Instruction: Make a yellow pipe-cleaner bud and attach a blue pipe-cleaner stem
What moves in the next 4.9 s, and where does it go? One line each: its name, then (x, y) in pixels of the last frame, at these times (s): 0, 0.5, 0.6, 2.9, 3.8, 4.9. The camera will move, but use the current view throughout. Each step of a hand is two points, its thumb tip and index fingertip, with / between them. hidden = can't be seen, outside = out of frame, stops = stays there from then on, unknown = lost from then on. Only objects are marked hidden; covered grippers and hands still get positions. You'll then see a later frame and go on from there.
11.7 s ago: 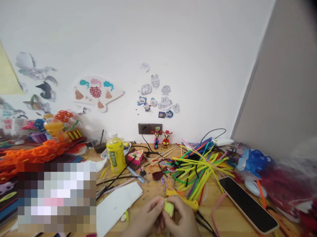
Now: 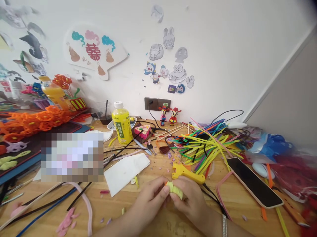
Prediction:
yellow pipe-cleaner bud with orange tip: (175, 190) (175, 189) (174, 188) (173, 186) (173, 187) (172, 183)
left hand: (171, 185)/(170, 199) (172, 185)/(170, 197) (172, 185)/(169, 197) (169, 183)/(167, 191) (171, 182)/(171, 193) (169, 179)/(170, 186)
right hand: (172, 194)/(169, 190) (172, 192)/(169, 190) (173, 192)/(169, 189) (170, 189)/(169, 187) (173, 189)/(169, 187) (172, 187)/(170, 181)

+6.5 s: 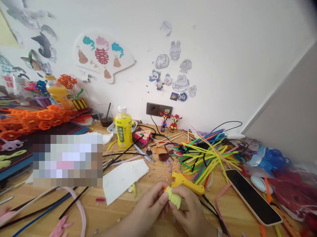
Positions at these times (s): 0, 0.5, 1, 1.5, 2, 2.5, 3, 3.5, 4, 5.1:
yellow pipe-cleaner bud with orange tip: (173, 197) (172, 196) (161, 178) (154, 167) (156, 172) (157, 171) (155, 172) (156, 179) (156, 180) (156, 183)
long yellow pipe cleaner: hidden hidden hidden hidden (218, 199) (218, 205) (241, 211) (302, 197) (295, 229) (303, 234)
left hand: (171, 193)/(171, 200) (170, 191)/(170, 201) (166, 181)/(164, 179) (157, 169)/(156, 168) (158, 171)/(160, 170) (159, 173)/(159, 163) (156, 169)/(159, 164) (158, 172)/(158, 173) (159, 172)/(160, 173) (160, 174)/(160, 176)
right hand: (172, 201)/(172, 195) (171, 201)/(170, 194) (169, 190)/(171, 175) (202, 175)/(196, 179) (167, 165)/(166, 167) (163, 167)/(163, 173) (173, 163)/(170, 167) (214, 159)/(207, 158) (203, 176)/(203, 176) (193, 155)/(191, 150)

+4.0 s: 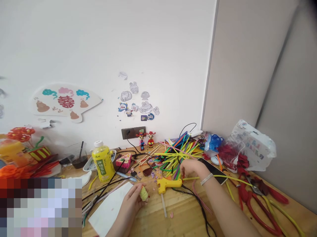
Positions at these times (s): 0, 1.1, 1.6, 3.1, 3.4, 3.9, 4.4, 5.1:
yellow pipe-cleaner bud with orange tip: (143, 194) (144, 195) (146, 197) (141, 198) (137, 201) (138, 203) stops
blue pipe cleaner: hidden hidden hidden hidden (171, 148) (183, 134) (193, 125) (159, 155)
left hand: (144, 184)/(146, 186) (146, 186)/(147, 189) (147, 188)/(149, 189) (142, 185)/(145, 190) (141, 184)/(143, 195) (143, 185)/(143, 196) (144, 185)/(144, 196) (145, 185)/(146, 195)
right hand: (182, 174)/(182, 174) (170, 161)/(169, 158) (170, 163)/(172, 163) (170, 159)/(170, 161) (165, 152)/(161, 151) (198, 134)/(191, 133) (214, 131)/(206, 127) (185, 136)/(177, 143)

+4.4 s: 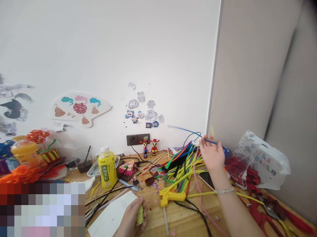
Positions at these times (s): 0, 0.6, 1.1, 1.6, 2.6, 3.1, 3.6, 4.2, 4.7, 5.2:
yellow pipe-cleaner bud with orange tip: (140, 215) (140, 215) (140, 215) (139, 214) (137, 213) (136, 212) (138, 214) (142, 219) (140, 216) (143, 220)
blue pipe cleaner: (198, 134) (163, 164) (136, 194) (134, 202) (133, 200) (133, 198) (137, 201) (140, 204) (137, 202) (137, 204)
right hand: (219, 141)/(211, 137) (190, 145)/(182, 152) (155, 173)/(152, 189) (151, 182)/(149, 196) (157, 196)/(159, 199) (161, 195)/(160, 196) (167, 197)/(166, 201) (166, 187)/(168, 190) (165, 210)/(164, 216) (171, 219)/(161, 222)

